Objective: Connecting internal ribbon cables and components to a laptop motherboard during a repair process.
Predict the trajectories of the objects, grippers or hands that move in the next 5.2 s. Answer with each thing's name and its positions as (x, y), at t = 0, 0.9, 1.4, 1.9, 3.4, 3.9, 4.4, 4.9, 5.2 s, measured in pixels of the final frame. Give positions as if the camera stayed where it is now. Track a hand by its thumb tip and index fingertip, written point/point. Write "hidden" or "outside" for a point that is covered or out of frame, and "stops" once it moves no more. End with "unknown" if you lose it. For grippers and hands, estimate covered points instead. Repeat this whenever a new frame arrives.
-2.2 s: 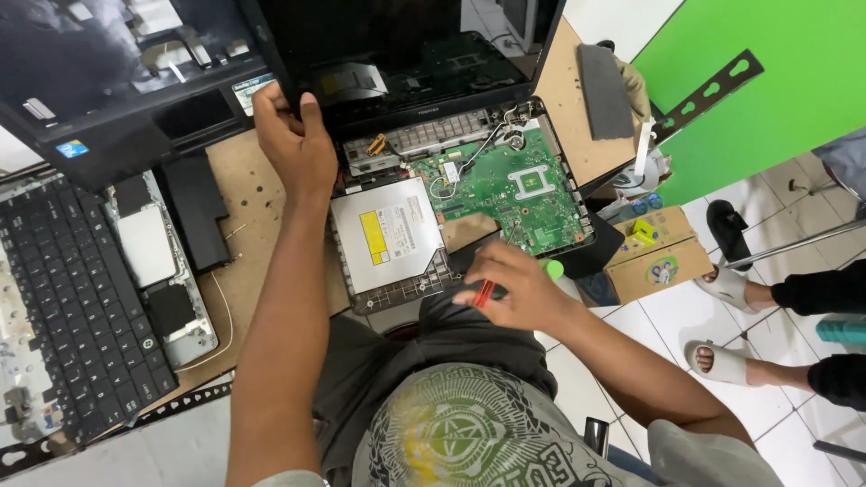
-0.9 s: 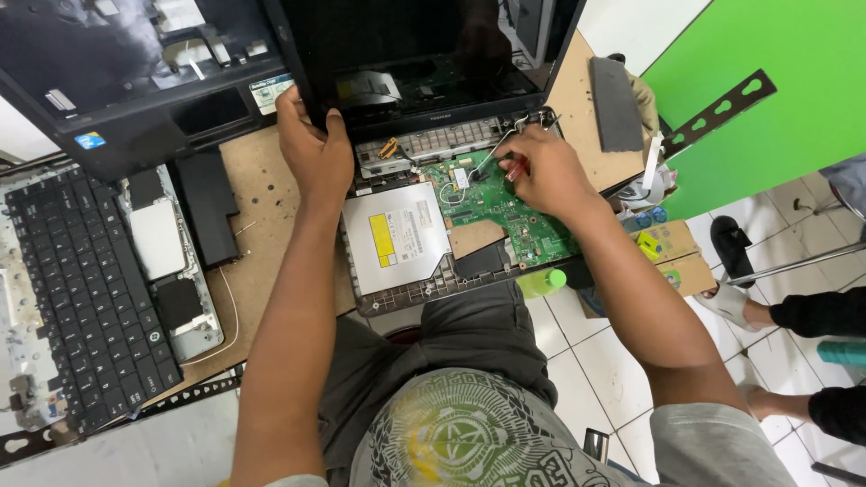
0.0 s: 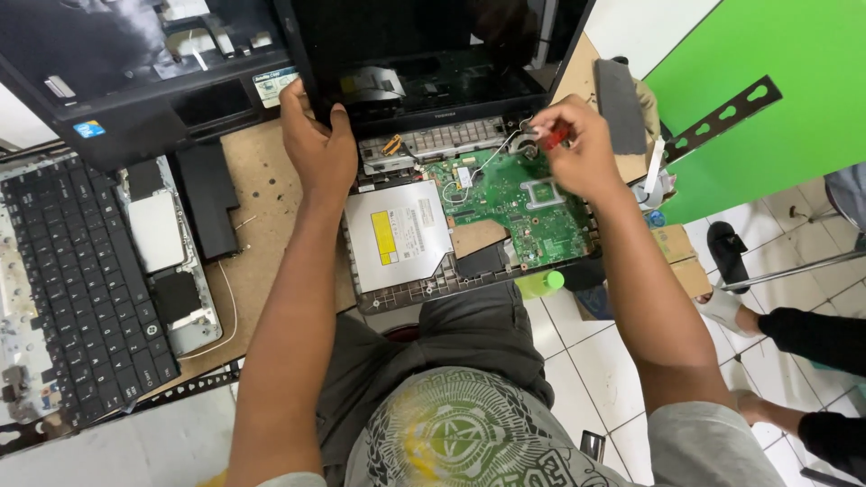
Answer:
red-handled screwdriver: (553, 138) (549, 116) (505, 139) (492, 151) stops
black display cable with connector: (529, 130) (523, 112) (477, 145) (472, 151) (475, 159) stops
left hand: (337, 107)/(314, 81) (400, 133)/(403, 129) (457, 145)/(462, 142) (462, 156)/(465, 160) (461, 157)/(459, 162) stops
right hand: (535, 130)/(532, 135) (525, 113)/(530, 116) (492, 145)/(490, 142) (489, 148)/(485, 152) (487, 162)/(481, 159) stops

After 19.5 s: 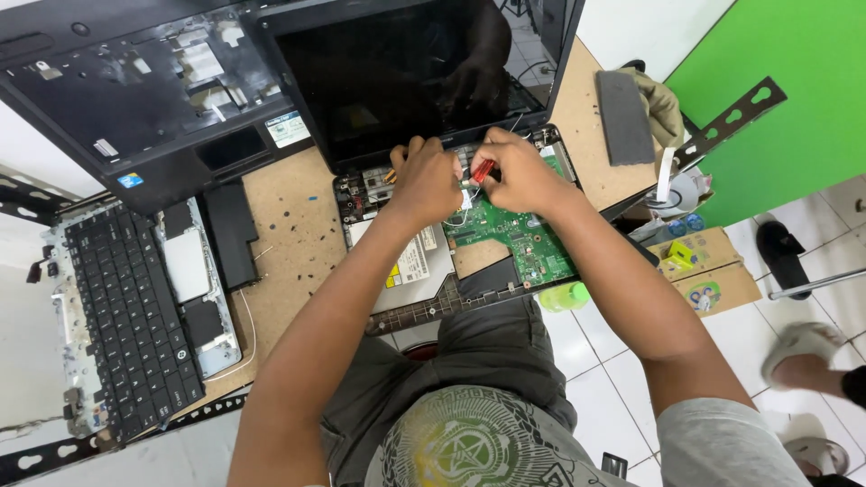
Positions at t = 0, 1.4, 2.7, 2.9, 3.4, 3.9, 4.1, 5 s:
red-handled screwdriver: (483, 170) (488, 166) (493, 159) stops
black display cable with connector: (468, 183) (470, 170) (476, 159) stops
left hand: (454, 182)/(453, 185) (455, 176)/(456, 177) (467, 168)/(469, 163) (468, 167)/(472, 162) (477, 169)/(475, 168) (476, 170)/(469, 157) (472, 165)/(473, 153) (463, 166)/(466, 160)
right hand: (481, 182)/(481, 177) (490, 172)/(480, 166) (486, 159)/(481, 160) (485, 157)/(483, 158) (480, 154)/(477, 155) stops

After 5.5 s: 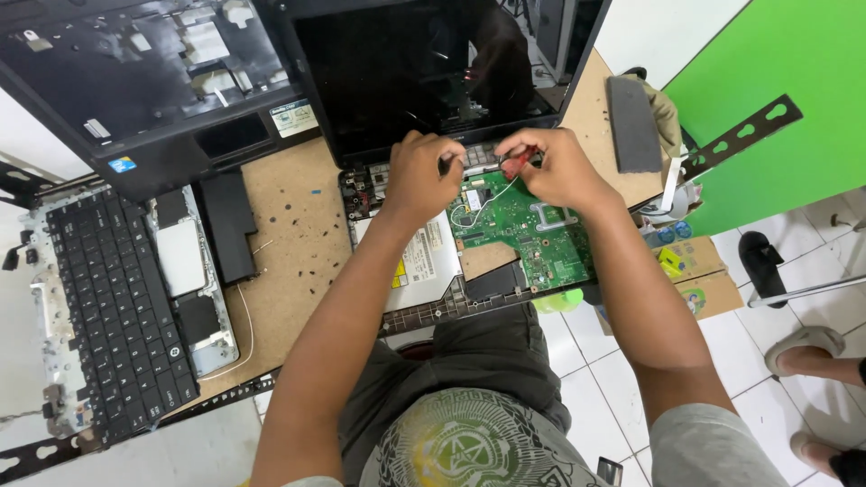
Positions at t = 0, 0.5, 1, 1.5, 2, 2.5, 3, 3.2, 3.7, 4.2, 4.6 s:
red-handled screwdriver: (517, 162) (508, 174) (513, 161) (512, 166) (504, 173) (504, 173) (503, 171) (503, 170) (564, 138) (567, 163) (572, 179)
black display cable with connector: (484, 166) (479, 169) (486, 167) (488, 169) (485, 182) (485, 186) (483, 186) (484, 185) (497, 173) (518, 171) (534, 185)
left hand: (459, 166)/(463, 165) (455, 170)/(463, 169) (487, 175)/(487, 164) (483, 177)/(484, 176) (476, 188)/(469, 194) (471, 186)/(468, 199) (469, 183)/(478, 189) (473, 184)/(484, 187) (487, 178)/(495, 177) (513, 191)/(513, 185) (525, 207)/(532, 206)
right hand: (507, 166)/(495, 155) (500, 175)/(483, 167) (499, 166)/(489, 156) (505, 169)/(492, 166) (508, 179)/(492, 175) (506, 182)/(496, 181) (502, 183)/(495, 180) (501, 183)/(493, 179) (555, 143)/(539, 139) (556, 169)/(547, 159) (562, 181)/(554, 172)

